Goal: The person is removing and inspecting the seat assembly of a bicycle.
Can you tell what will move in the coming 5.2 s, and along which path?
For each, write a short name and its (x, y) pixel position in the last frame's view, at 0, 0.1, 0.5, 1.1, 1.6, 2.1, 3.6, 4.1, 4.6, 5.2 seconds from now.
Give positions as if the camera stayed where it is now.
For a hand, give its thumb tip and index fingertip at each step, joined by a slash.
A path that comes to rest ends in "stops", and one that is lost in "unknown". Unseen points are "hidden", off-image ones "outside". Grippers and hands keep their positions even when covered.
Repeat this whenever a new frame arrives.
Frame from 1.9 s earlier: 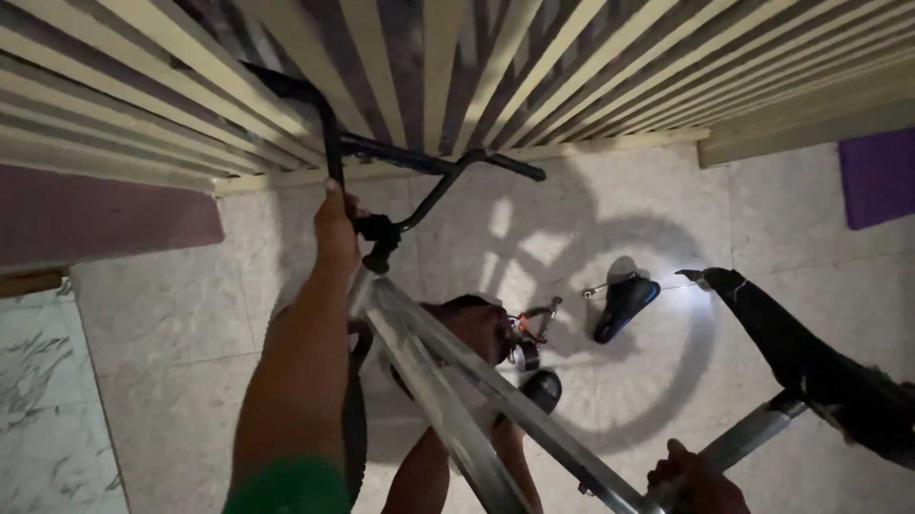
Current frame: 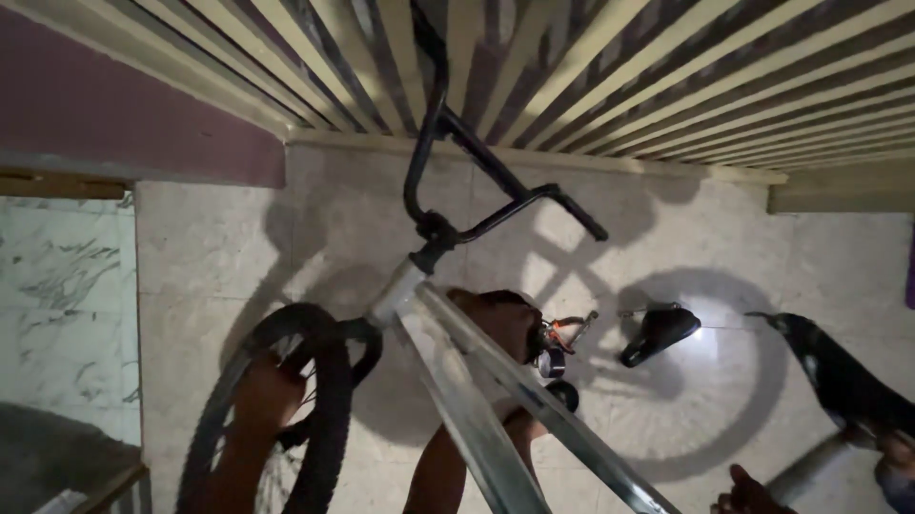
silver BMX bicycle: (515, 400) (511, 401) (516, 415) (523, 404) (498, 425) (558, 377) (523, 311) (534, 325) (569, 375) outside
torn old black saddle: (844, 383) (844, 383) (844, 383) (844, 383) (844, 383) (844, 383) (844, 383) (844, 383) outside outside
left hand: (292, 373)/(278, 372) (284, 378)/(268, 370) (231, 419)/(203, 402) outside unknown

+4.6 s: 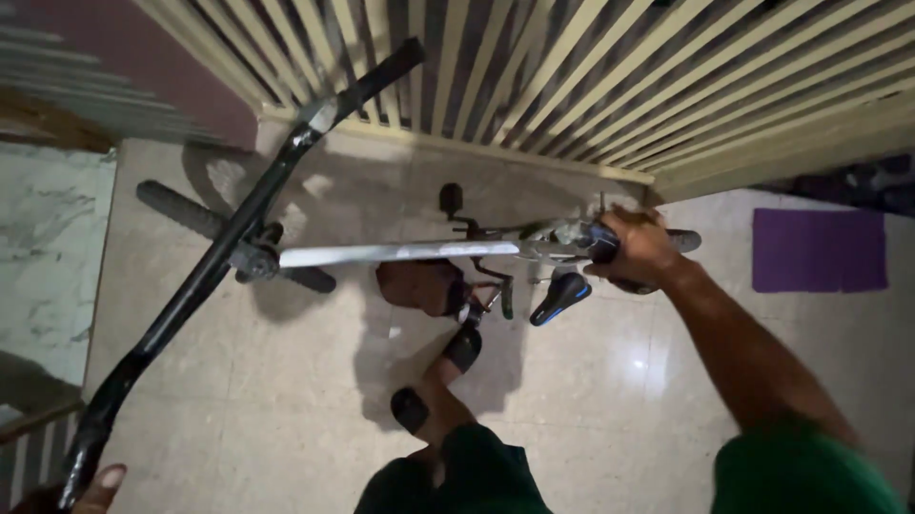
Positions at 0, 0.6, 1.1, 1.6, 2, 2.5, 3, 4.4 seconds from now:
silver BMX bicycle: (422, 253) (396, 306) (343, 485) (327, 505) (328, 494) (312, 456) (304, 410) (318, 359)
torn old black saddle: (618, 246) (883, 487) outside outside outside outside outside outside
left hand: (87, 454)/(52, 494) outside outside outside outside outside outside outside
right hand: (591, 276)/(597, 219) (787, 355)/(801, 298) outside outside outside outside outside outside

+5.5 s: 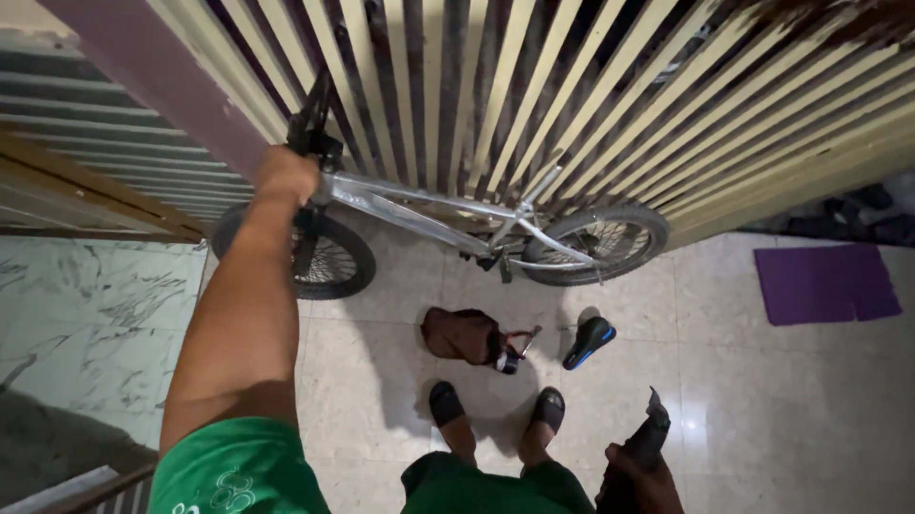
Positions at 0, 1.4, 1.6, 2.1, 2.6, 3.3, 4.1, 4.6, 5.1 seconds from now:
torn old black saddle: (639, 450) (724, 382) (718, 370) (724, 329) (668, 345) (629, 354) (571, 367) (587, 331) (654, 282)
left hand: (315, 157)/(302, 179) (659, 400)/(639, 341) (673, 395)/(648, 335) (687, 360)/(665, 315) (614, 371)/(588, 322) (587, 353)/(571, 332) (584, 169)/(578, 175) (570, 172)/(568, 172) (562, 295)/(558, 275)
right hand: (609, 447)/(616, 451) (791, 357)/(719, 328) (769, 355)/(703, 313) (777, 291)/(710, 266) (677, 348)/(670, 330) (638, 354)/(634, 347) (578, 361)/(576, 353) (591, 329)/(592, 326) (642, 286)/(663, 282)

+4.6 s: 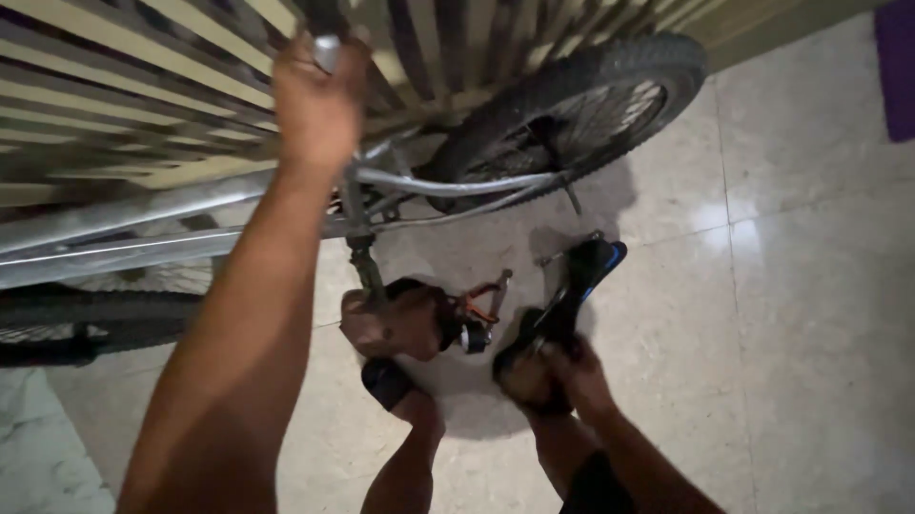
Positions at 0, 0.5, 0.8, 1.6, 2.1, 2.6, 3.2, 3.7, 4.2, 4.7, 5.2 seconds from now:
torn old black saddle: (543, 350) (657, 215) (627, 202) (588, 217) stops
black saddle with blue stripe: (596, 264) (596, 264) (596, 264) (601, 257) (523, 348) hidden hidden hidden hidden outside hidden
left hand: (358, 39)/(359, 41) (461, 323)/(442, 284) (502, 370)/(491, 343) (504, 353)/(494, 337) (457, 387)/(475, 345) unknown
right hand: (548, 349)/(552, 336) (637, 225)/(674, 210) (614, 214)/(612, 192) (577, 262)/(622, 261) (566, 378)/(529, 359) outside unknown

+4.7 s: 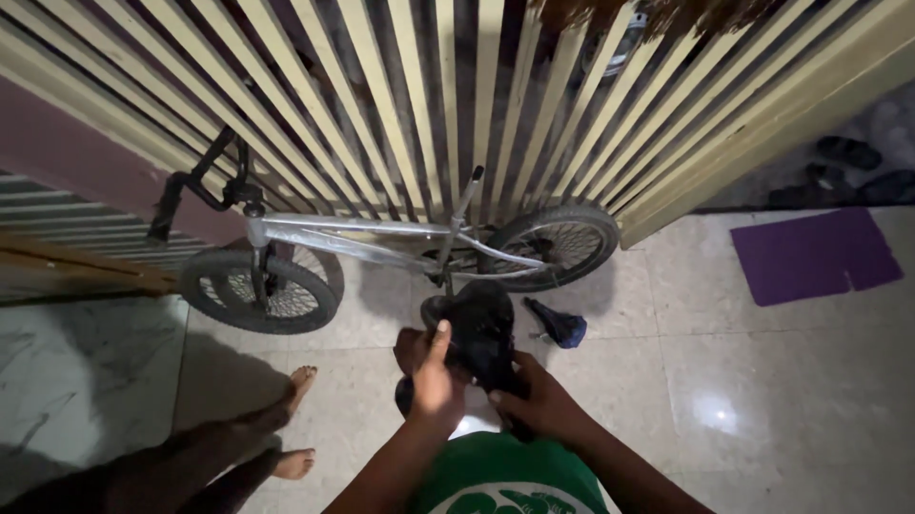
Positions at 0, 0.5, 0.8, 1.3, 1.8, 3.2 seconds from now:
black saddle with blue stripe: (479, 336) (499, 284) (506, 284) (516, 315) (529, 317) (524, 306)
left hand: (442, 325)/(450, 324) (465, 300)/(460, 259) (471, 287)/(470, 242) (547, 375)/(573, 321) (555, 367)/(596, 334) (476, 306)/(478, 313)
right hand: (495, 396)/(506, 355) (543, 335)/(556, 278) (553, 314)/(564, 273) (609, 305)/(562, 298) (600, 312)/(577, 290) (659, 308)/(642, 286)

